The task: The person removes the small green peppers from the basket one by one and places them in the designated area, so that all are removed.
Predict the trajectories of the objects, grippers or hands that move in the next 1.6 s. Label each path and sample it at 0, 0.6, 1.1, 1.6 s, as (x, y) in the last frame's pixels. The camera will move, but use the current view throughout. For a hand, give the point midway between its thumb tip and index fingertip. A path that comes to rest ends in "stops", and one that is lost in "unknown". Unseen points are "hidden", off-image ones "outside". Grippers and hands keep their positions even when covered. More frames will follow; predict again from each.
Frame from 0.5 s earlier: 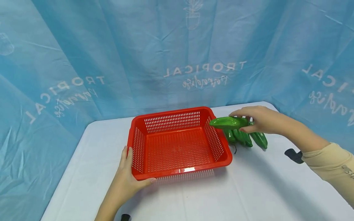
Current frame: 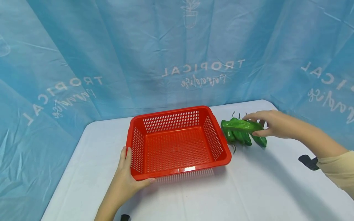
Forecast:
small green pepper: (243, 126) (250, 145) (251, 156) (251, 156)
right hand: (250, 129) (255, 146) (255, 158) (256, 154)

